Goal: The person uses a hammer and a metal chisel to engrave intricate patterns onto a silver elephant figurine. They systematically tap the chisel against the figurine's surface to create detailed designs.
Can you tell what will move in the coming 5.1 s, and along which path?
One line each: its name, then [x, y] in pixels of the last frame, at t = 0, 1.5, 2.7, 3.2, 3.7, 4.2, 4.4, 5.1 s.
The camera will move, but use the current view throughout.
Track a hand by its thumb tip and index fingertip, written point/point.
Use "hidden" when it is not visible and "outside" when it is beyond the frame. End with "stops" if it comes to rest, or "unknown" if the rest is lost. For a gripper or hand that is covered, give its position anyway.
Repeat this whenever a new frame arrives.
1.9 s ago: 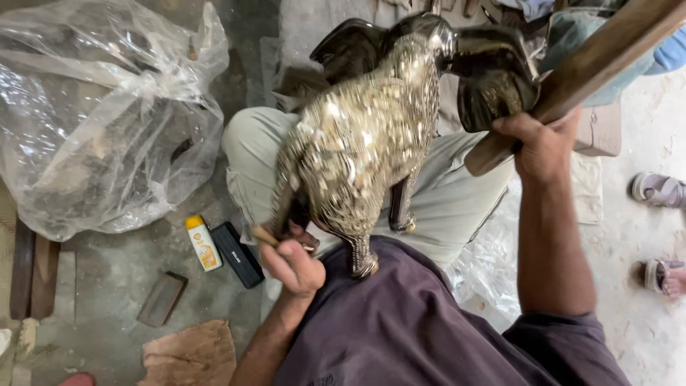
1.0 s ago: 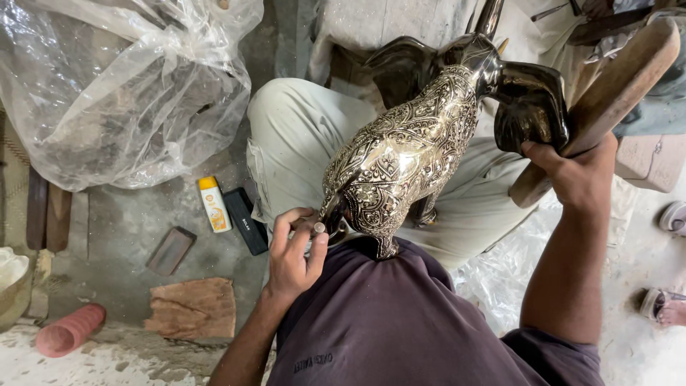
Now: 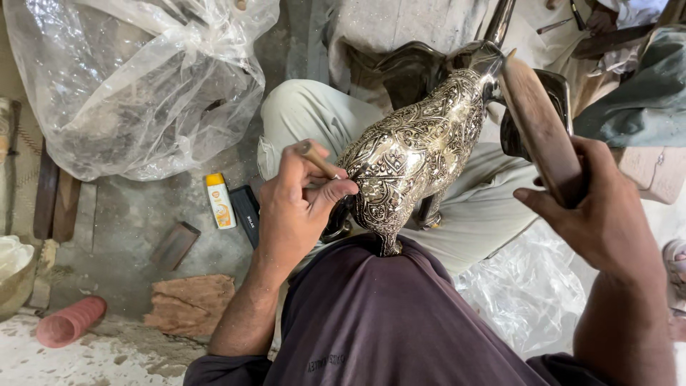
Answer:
wooden stick hammer: [552, 145] [491, 150] [490, 106] [468, 91] [461, 80] [449, 86] [447, 75] [459, 115]
metal chisel: [326, 166] [351, 174] [336, 162] [339, 161] [331, 156] [331, 165] [331, 165] [328, 171]
left hand: [351, 178]/[325, 152] [359, 181]/[350, 162] [351, 176]/[334, 156] [352, 175]/[335, 152] [343, 174]/[328, 152] [343, 179]/[331, 156] [342, 179]/[331, 156] [338, 181]/[327, 164]
right hand: [526, 199]/[568, 147] [511, 155]/[504, 116] [511, 126]/[498, 86] [485, 108]/[460, 71] [480, 103]/[464, 55] [460, 84]/[440, 46] [462, 97]/[441, 68] [474, 101]/[451, 76]

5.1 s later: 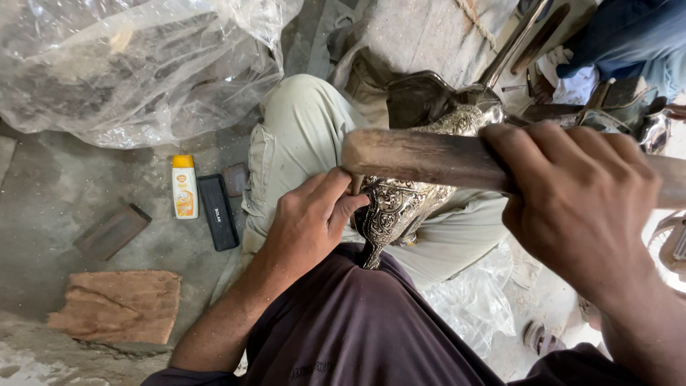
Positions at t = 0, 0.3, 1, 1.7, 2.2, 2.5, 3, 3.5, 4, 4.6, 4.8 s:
wooden stick hammer: [504, 166] [493, 154] [498, 159] [487, 168] [510, 161] [497, 166] [488, 164] [490, 158] [503, 155] [488, 163] [480, 142]
right hand: [519, 157]/[509, 131] [517, 158]/[513, 123] [510, 154]/[503, 124] [513, 154]/[494, 127] [509, 161]/[496, 138] [515, 164]/[500, 137] [495, 159]/[496, 133] [491, 151]/[495, 122] [497, 151]/[482, 124] [485, 147]/[477, 129] [480, 155]/[481, 130]

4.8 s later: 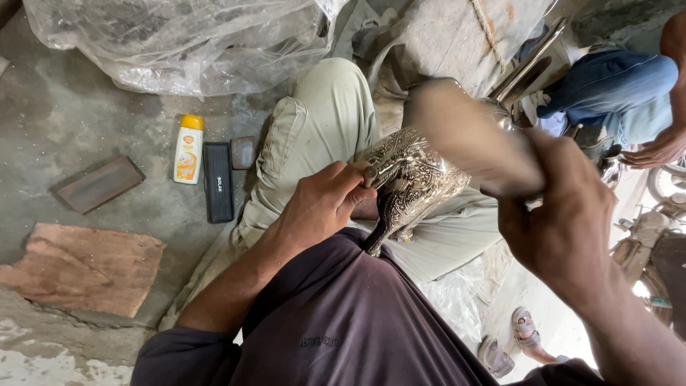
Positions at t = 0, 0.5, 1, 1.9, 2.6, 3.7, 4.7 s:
wooden stick hammer: [509, 161] [495, 165] [498, 152] [499, 158] [493, 166] [472, 179] [458, 171]
metal chisel: [369, 178] [367, 179] [363, 177] [369, 175] [365, 181] [347, 180] [348, 180]
left hand: [373, 196]/[367, 177] [374, 195]/[369, 175] [372, 189]/[368, 168] [380, 193]/[373, 172] [374, 193]/[368, 172] [354, 187]/[351, 168] [357, 193]/[353, 171]
right hand: [504, 172]/[515, 150] [500, 161]/[508, 145] [499, 154]/[506, 135] [516, 149]/[519, 136] [511, 149]/[503, 135] [492, 164]/[491, 161] [469, 176]/[480, 169]

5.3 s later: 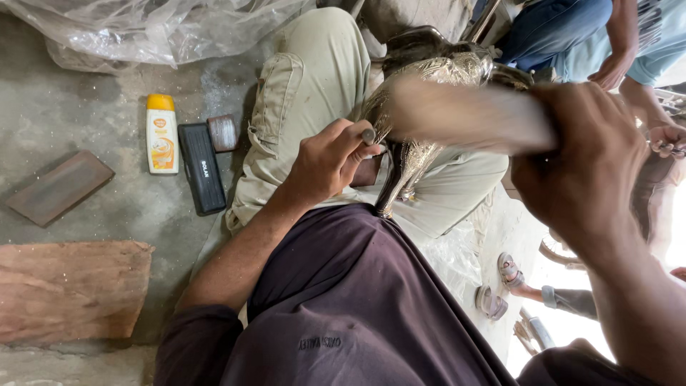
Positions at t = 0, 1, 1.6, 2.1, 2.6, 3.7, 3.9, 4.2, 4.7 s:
wooden stick hammer: [520, 121] [540, 102] [502, 102] [552, 47] [598, 49] [478, 85] [470, 88] [465, 85] [472, 79]
metal chisel: [367, 137] [377, 132] [379, 125] [384, 121] [380, 122] [367, 134] stops
left hand: [378, 151]/[373, 130] [383, 148]/[379, 121] [386, 144]/[384, 112] [389, 140]/[386, 115] [385, 142]/[382, 117] [374, 143]/[371, 118] [375, 143]/[371, 119] [373, 142]/[367, 118] [374, 146]/[365, 125]
right hand: [537, 116]/[542, 119] [566, 108]/[569, 86] [545, 99]/[545, 78] [543, 91]/[550, 67] [546, 100]/[544, 95] [502, 73]/[503, 69] [509, 76]/[497, 55] [480, 80]/[489, 57] [496, 82]/[494, 64]

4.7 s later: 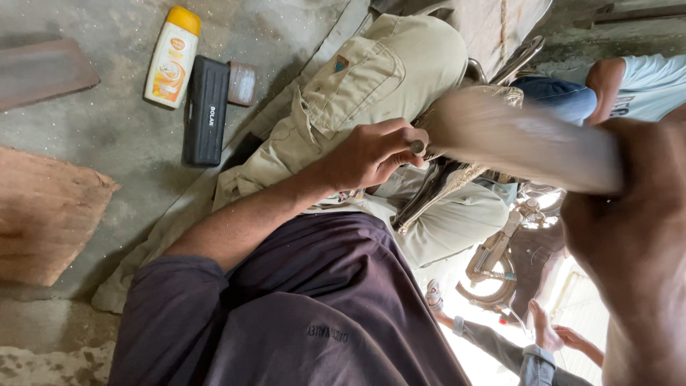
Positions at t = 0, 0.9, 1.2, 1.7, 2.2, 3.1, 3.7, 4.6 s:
wooden stick hammer: [573, 155] [540, 164] [579, 153] [542, 169] [535, 157] [543, 233] [497, 243] [534, 215]
metal chisel: [417, 148] [409, 156] [407, 142] [404, 157] [407, 150] [382, 92] [502, 134] [497, 148]
left hand: [418, 163]/[426, 143] [410, 158]/[423, 143] [412, 157]/[418, 137] [410, 156]/[424, 138] [409, 151]/[425, 136] [390, 122]/[386, 93] [492, 163]/[510, 126] [479, 163]/[506, 144]
right hand: [592, 168]/[606, 155] [590, 173]/[587, 156] [592, 172]/[585, 157] [592, 172]/[582, 164] [581, 157]/[580, 142] [524, 231]/[534, 229] [469, 246]/[479, 242] [510, 242]/[550, 218]

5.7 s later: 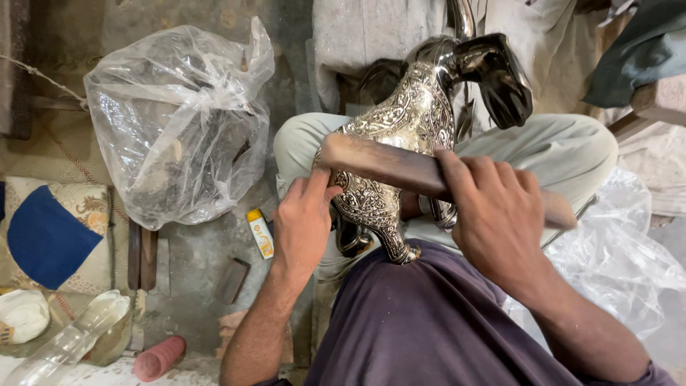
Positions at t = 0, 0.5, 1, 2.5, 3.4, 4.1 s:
wooden stick hammer: [445, 179] [434, 191] [475, 146] [372, 121] [387, 146] [441, 163]
metal chisel: [325, 174] [326, 191] [299, 173] hidden hidden hidden
left hand: [327, 188]/[326, 164] [323, 197]/[320, 184] [320, 178]/[298, 165] [324, 182]/[312, 184] [328, 190]/[315, 187] [333, 205]/[325, 194]
right hand: [465, 195]/[453, 142] [463, 207]/[455, 162] [477, 178]/[486, 131] [413, 113]/[378, 81] [419, 129]/[394, 113] [427, 163]/[425, 139]

